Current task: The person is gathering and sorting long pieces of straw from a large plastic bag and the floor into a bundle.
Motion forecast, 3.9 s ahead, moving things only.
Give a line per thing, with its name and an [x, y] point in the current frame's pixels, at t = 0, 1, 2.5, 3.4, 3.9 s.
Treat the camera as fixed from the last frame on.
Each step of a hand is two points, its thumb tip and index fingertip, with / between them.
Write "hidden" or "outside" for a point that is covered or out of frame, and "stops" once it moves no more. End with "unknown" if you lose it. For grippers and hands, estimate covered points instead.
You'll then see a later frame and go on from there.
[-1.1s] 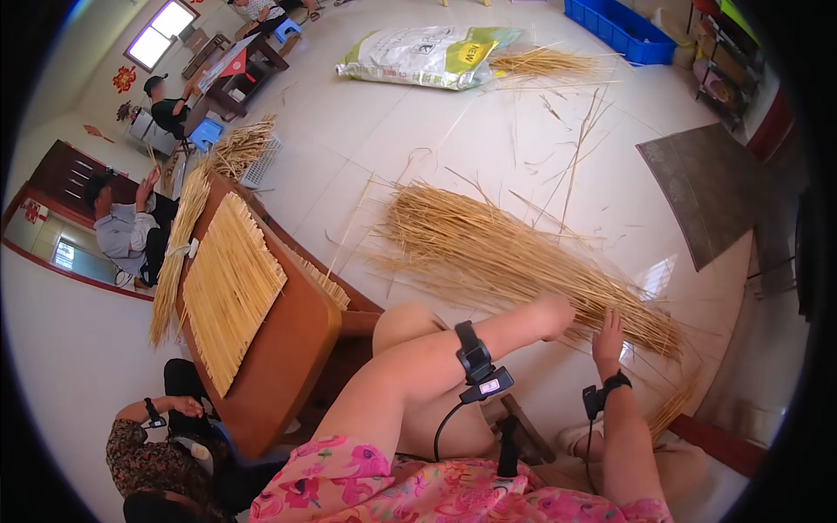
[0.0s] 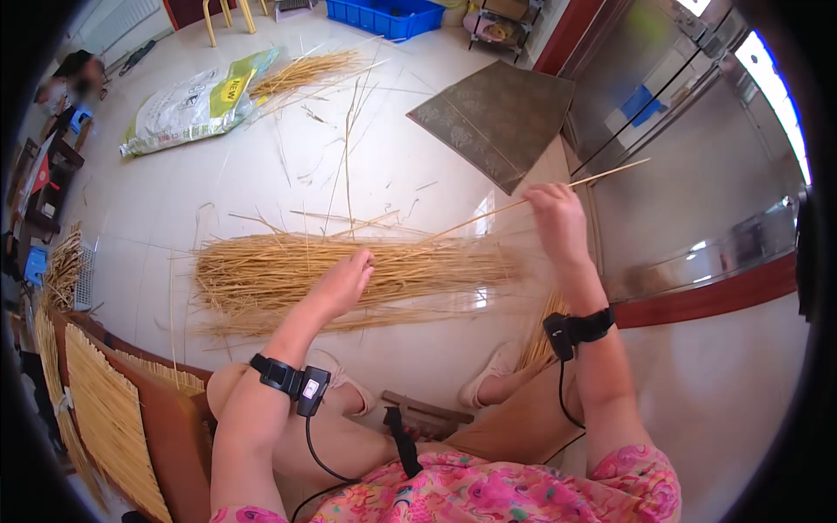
long straw stalk: [521, 203] [560, 190] [477, 210] [509, 208] [495, 206]
short straw piece: hidden hidden [439, 257] [431, 277] [420, 265]
left hand: [370, 274]/[370, 257] [441, 246]/[438, 247] [464, 258]/[470, 262] [456, 283]/[461, 287] [445, 271]/[446, 276]
right hand: [538, 200]/[529, 194] [468, 231]/[462, 240] [472, 227]/[471, 232] [524, 186]/[513, 192] [488, 214]/[479, 226]

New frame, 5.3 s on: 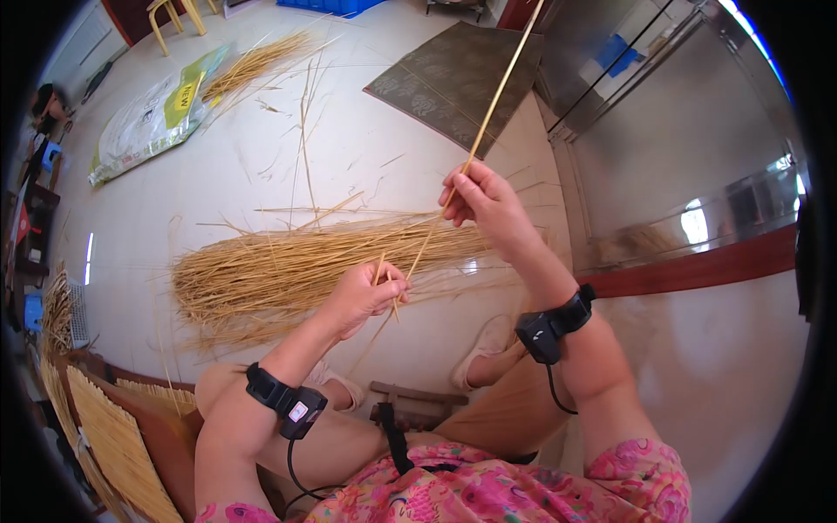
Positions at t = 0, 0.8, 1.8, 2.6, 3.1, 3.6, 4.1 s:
long straw stalk: [460, 177] [453, 189] [476, 187] [461, 185] [456, 193] [449, 202] [466, 201]
left hand: [404, 284]/[405, 287] [403, 289]/[407, 291] [401, 277]/[407, 284] [406, 286]/[410, 293] [401, 289]/[408, 290] [387, 268]/[388, 272] [377, 262]/[379, 269]
right hand: [460, 175]/[449, 186] [455, 177]/[445, 189] [502, 147]/[486, 152] [469, 163]/[455, 176] [460, 173]/[449, 187] [468, 170]/[453, 181] [473, 181]/[459, 195]

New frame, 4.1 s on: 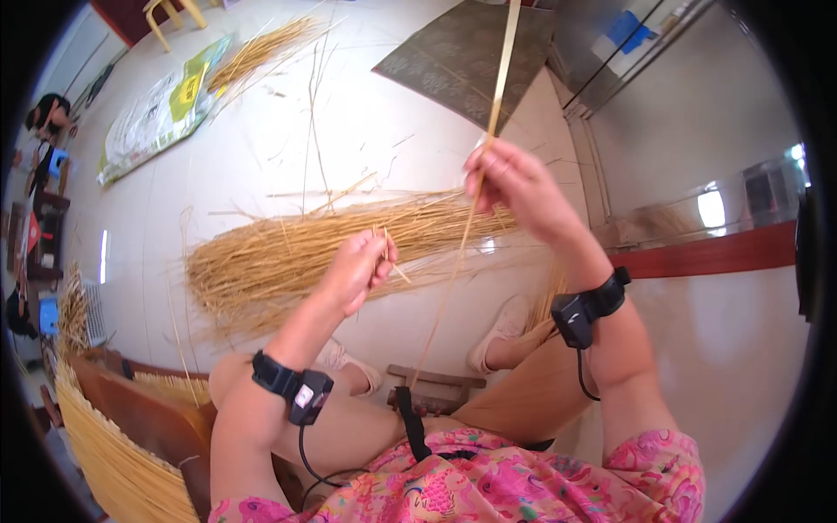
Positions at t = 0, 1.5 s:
long straw stalk: [480, 177] [377, 149]
left hand: [389, 243]/[391, 251] [398, 192]/[395, 171]
right hand: [486, 155]/[472, 171] [385, 164]/[383, 155]

